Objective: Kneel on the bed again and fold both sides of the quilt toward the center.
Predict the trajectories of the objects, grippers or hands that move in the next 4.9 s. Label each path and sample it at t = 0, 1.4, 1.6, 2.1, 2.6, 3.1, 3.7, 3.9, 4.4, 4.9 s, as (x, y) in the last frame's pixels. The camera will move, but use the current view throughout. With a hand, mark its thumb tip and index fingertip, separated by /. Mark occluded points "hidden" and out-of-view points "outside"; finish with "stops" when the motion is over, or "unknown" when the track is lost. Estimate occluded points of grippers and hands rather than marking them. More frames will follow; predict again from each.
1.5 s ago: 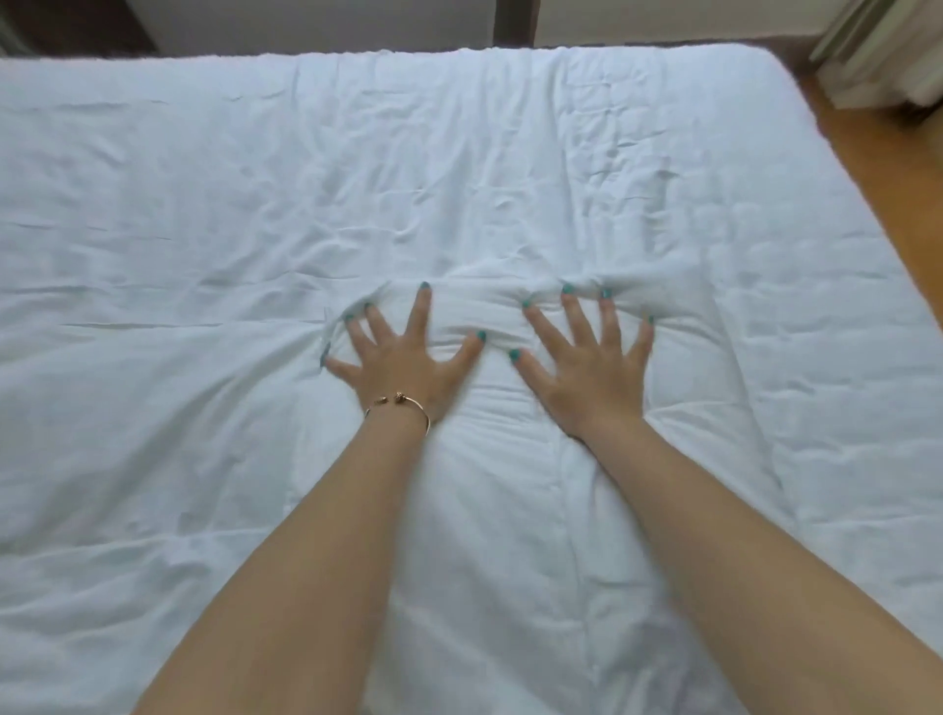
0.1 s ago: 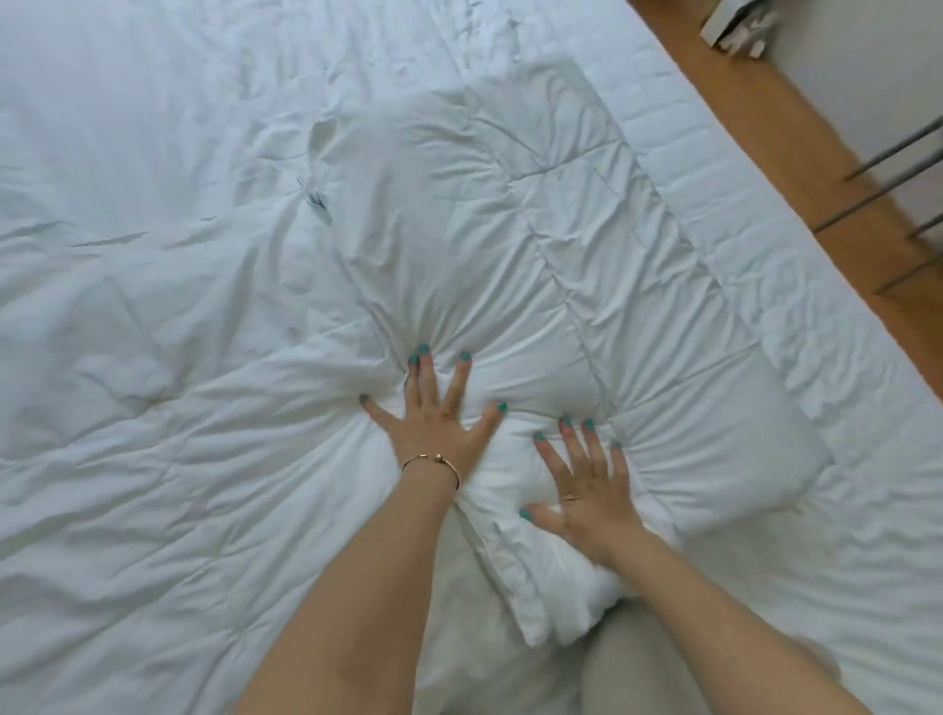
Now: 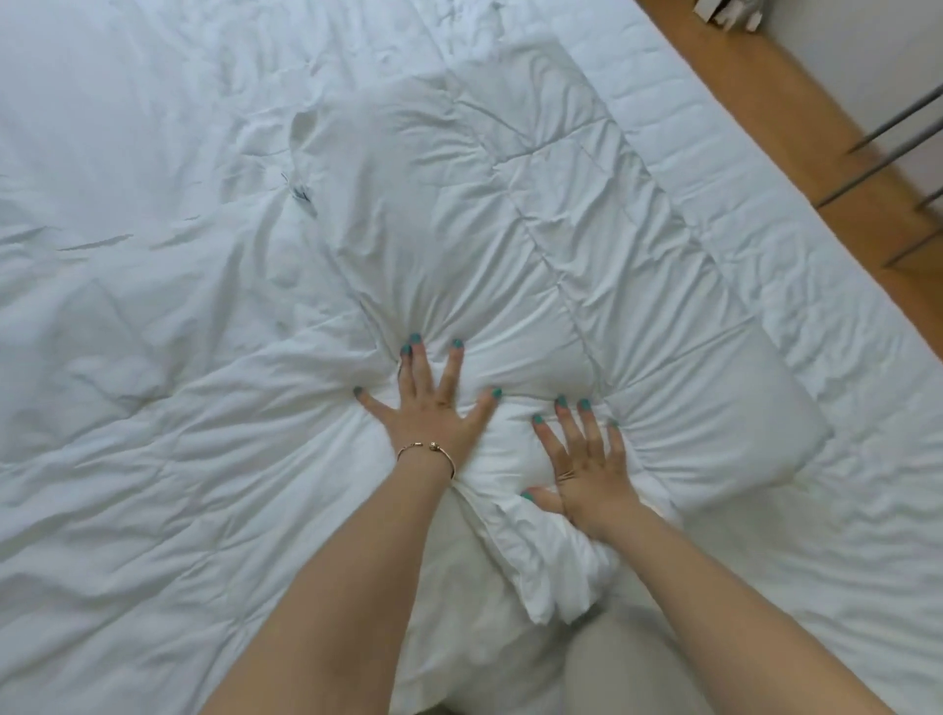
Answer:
white quilt: (398, 354) outside outside outside outside (207, 533) (353, 447) (355, 437) (360, 420) (365, 401)
left hand: (493, 385)/(454, 335) outside outside outside outside (190, 573)/(58, 479) (323, 539)/(187, 497) (350, 558)/(265, 519) (270, 366)/(192, 283) (278, 318)/(232, 261)
right hand: (523, 475)/(542, 409) outside/(1, 690) outside outside outside (32, 589)/(124, 433) (213, 500)/(257, 384) (227, 532)/(243, 406) (293, 508)/(281, 400) (339, 469)/(328, 384)

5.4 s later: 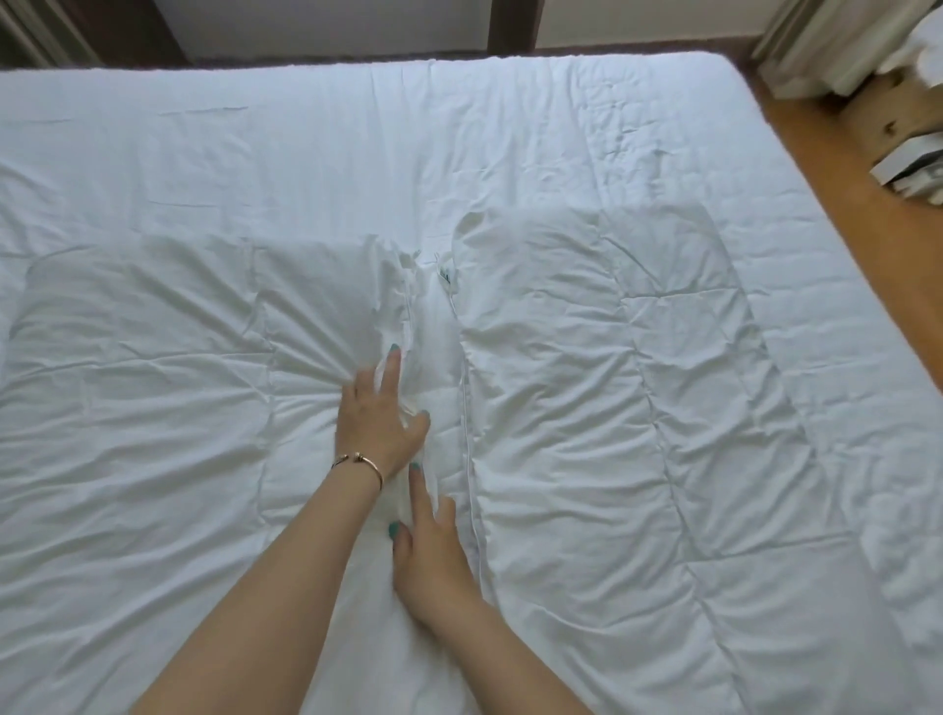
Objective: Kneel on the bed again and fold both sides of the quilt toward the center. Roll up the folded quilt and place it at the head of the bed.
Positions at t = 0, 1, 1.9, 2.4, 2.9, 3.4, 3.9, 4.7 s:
white quilt: (435, 472) (418, 513) (436, 487) (470, 453) (448, 483) (224, 622) outside (4, 628)
left hand: (421, 410)/(392, 347) (485, 678)/(447, 551) (640, 507)/(618, 457) (632, 520)/(609, 419) (563, 438)/(538, 383) (221, 620)/(191, 529) outside outside
right hand: (397, 523)/(409, 460) (556, 684)/(529, 567) (686, 439)/(725, 400) (728, 420)/(783, 354) (779, 438)/(820, 315) (322, 526)/(242, 285) outside (90, 567)/(117, 474)

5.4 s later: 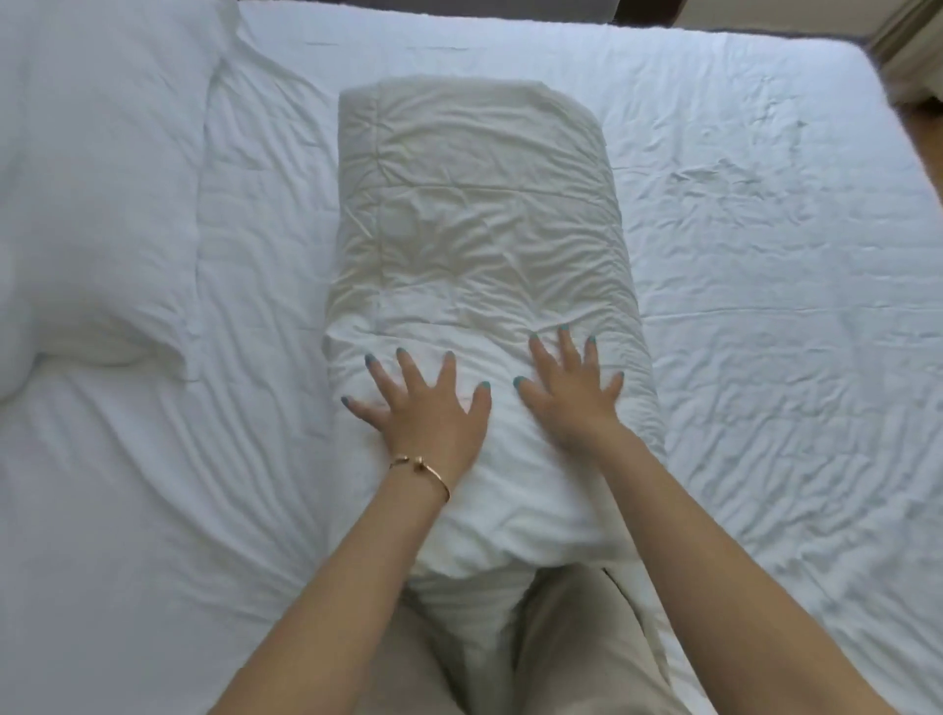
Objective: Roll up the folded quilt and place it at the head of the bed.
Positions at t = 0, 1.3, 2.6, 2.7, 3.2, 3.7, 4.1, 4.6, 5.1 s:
white quilt: (486, 324) (493, 331) (485, 280) (485, 282) (497, 307) (481, 321) (493, 318) (506, 330) (514, 334)
left hand: (485, 382)/(452, 347) (496, 269)/(487, 230) (475, 185)/(439, 156) (474, 173)/(437, 145) (451, 283)/(409, 245) (472, 363)/(443, 315) (475, 363)/(443, 319) (442, 323)/(357, 270) (449, 324)/(373, 270)
right hand: (517, 376)/(532, 335) (519, 269)/(525, 230) (510, 178)/(526, 160) (517, 173)/(532, 154) (572, 281)/(595, 251) (515, 346)/(542, 314) (517, 347)/(542, 314) (580, 320)/(641, 277) (575, 333)/(641, 289)

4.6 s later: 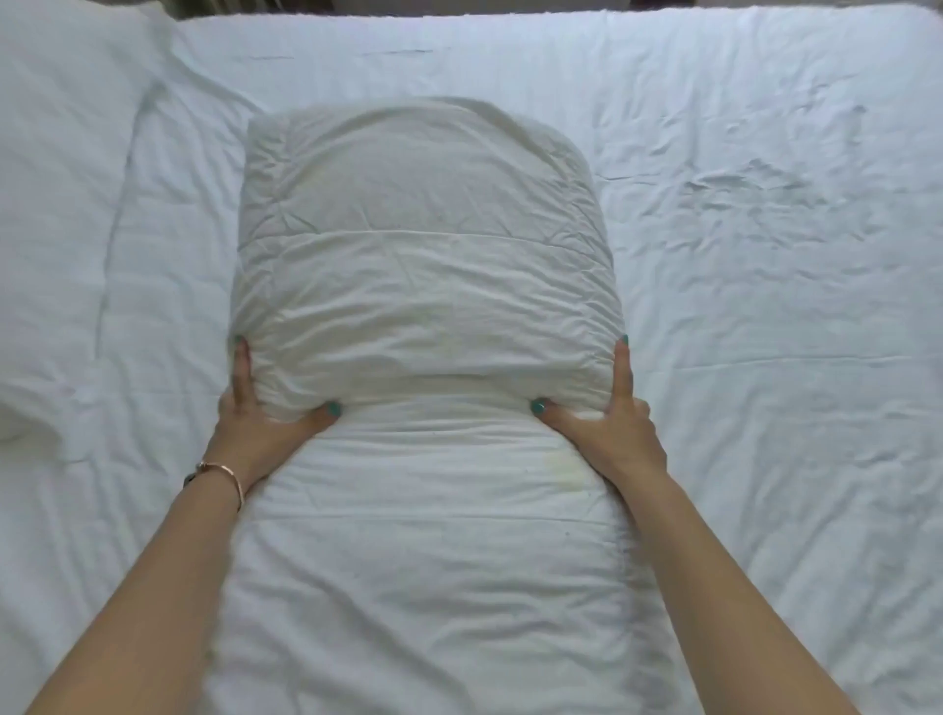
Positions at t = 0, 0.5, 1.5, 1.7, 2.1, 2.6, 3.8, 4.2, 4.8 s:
white quilt: (430, 413) (460, 399) (334, 668) outside outside outside outside outside outside

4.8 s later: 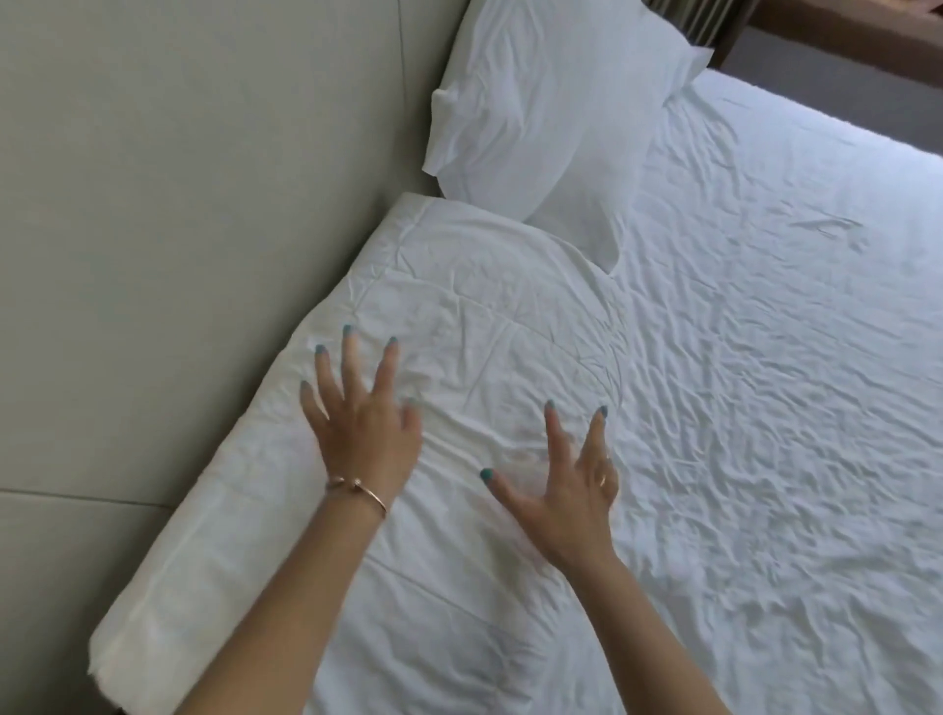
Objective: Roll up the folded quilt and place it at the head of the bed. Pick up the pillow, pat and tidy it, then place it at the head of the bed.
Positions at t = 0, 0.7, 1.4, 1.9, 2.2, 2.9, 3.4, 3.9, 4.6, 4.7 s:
white quilt: (420, 464) (423, 441) (440, 375) (459, 348) (421, 365) stops
white pillow: (523, 96) (523, 96) (551, 35) (604, 77) (744, 152) (923, 561) (828, 613) (791, 606) (775, 600) (780, 606)
left hand: (405, 406)/(389, 346) (465, 287)/(443, 257) (451, 296)/(432, 279) (456, 279)/(428, 258) (808, 117)/outside outside outside (927, 633)/(860, 549) (793, 481)/(771, 385) (801, 488)/(771, 399)
right hand: (486, 471)/(550, 402) (493, 294)/(516, 247) (441, 144)/(486, 67) (644, 3)/outside (925, 116)/outside outside outside outside outside outside

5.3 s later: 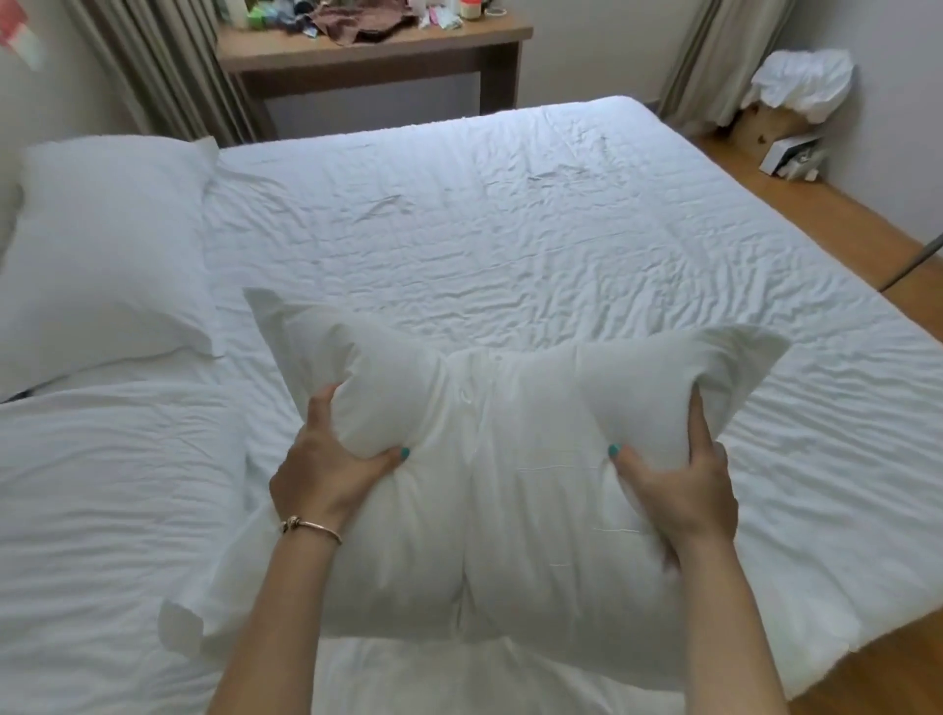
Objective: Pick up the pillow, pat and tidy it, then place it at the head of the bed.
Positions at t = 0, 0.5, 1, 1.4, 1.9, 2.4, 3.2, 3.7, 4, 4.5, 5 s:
white pillow: (494, 494) (359, 624) outside outside outside outside (16, 568) (15, 520) stops
white pillow: (103, 258) (103, 258) (103, 258) (103, 258) (103, 258) (103, 258) (103, 258) (103, 258) (41, 269) (55, 284) (204, 289)
left hand: (408, 446)/(343, 388) outside unknown
right hand: (613, 442)/(696, 385) (445, 566)/(458, 407) unknown

